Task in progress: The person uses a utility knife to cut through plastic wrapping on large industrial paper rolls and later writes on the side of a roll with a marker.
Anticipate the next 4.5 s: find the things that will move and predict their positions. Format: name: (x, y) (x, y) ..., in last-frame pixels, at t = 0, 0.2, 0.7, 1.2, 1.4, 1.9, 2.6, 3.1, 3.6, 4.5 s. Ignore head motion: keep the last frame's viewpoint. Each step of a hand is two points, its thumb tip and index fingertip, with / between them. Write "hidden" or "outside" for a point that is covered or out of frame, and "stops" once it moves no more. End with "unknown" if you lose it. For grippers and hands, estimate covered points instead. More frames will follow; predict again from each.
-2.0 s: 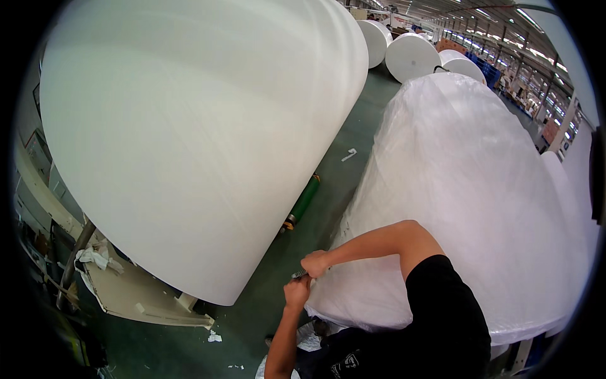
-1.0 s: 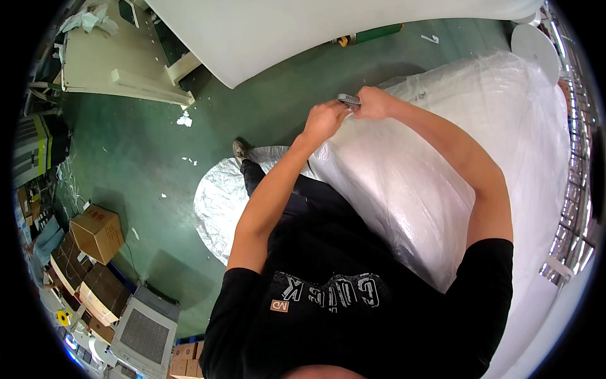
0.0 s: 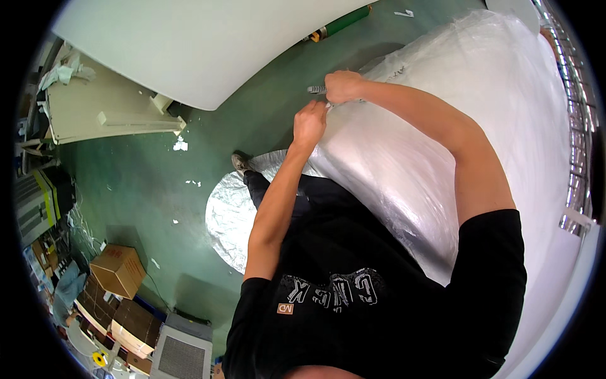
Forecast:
utility knife: (319, 90) (322, 85) (361, 69) (356, 73) (358, 77) (345, 84) (356, 90) (361, 73) (368, 58) (340, 64)
left hand: (324, 108)/(324, 105) (323, 107)/(320, 103) (327, 107)/(325, 105) (327, 110)/(324, 108) (326, 108)/(324, 107) (326, 107)/(323, 106) (338, 125)/(337, 116) (339, 97)/(339, 100) (343, 86)/(345, 82) (307, 86)/(307, 83)
right hand: (337, 96)/(340, 97) (337, 98)/(343, 94) (339, 49)/(351, 66) (340, 53)/(342, 67) (338, 53)/(340, 69) (329, 64)/(339, 69) (340, 76)/(350, 70) (343, 60)/(350, 60) (349, 43)/(357, 46) (322, 55)/(329, 50)

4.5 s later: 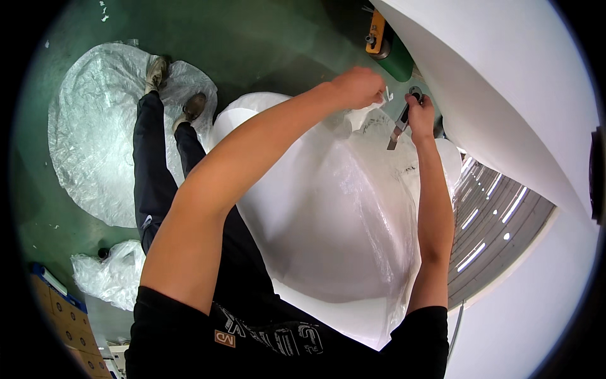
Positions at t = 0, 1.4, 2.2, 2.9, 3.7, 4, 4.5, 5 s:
utility knife: (402, 119) (393, 111) (383, 101) (363, 88) (367, 102) (351, 93) (367, 99) (357, 91)
white paper label: (361, 115) (352, 106) (353, 105) (356, 110) (343, 104) (353, 105) (342, 96) (319, 83)
left hand: (378, 100)/(376, 95) (371, 79)/(365, 77) (365, 95)/(362, 79) (345, 105)/(342, 104) (342, 99)/(334, 101) (341, 104)/(336, 103) (336, 92)/(333, 90) (314, 81)/(316, 81)
right hand: (407, 100)/(410, 102) (403, 119)/(401, 115) (373, 107)/(374, 106) (359, 102)/(361, 102) (361, 107)/(359, 106) (353, 103)/(356, 102) (358, 107)/(357, 107) (347, 99)/(345, 99)

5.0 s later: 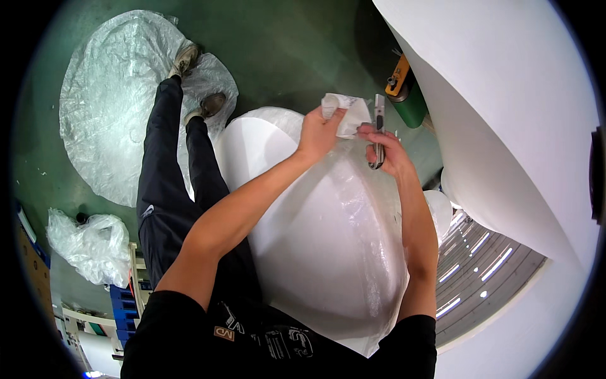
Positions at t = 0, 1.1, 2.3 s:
utility knife: (379, 131) (357, 128) (346, 136)
white paper label: (347, 115) (315, 118) (262, 75)
left hand: (345, 112)/(345, 112) (316, 101)/(314, 97) (251, 65)/(248, 61)
right hand: (368, 136)/(365, 136) (351, 136)/(352, 136) (329, 150)/(335, 156)

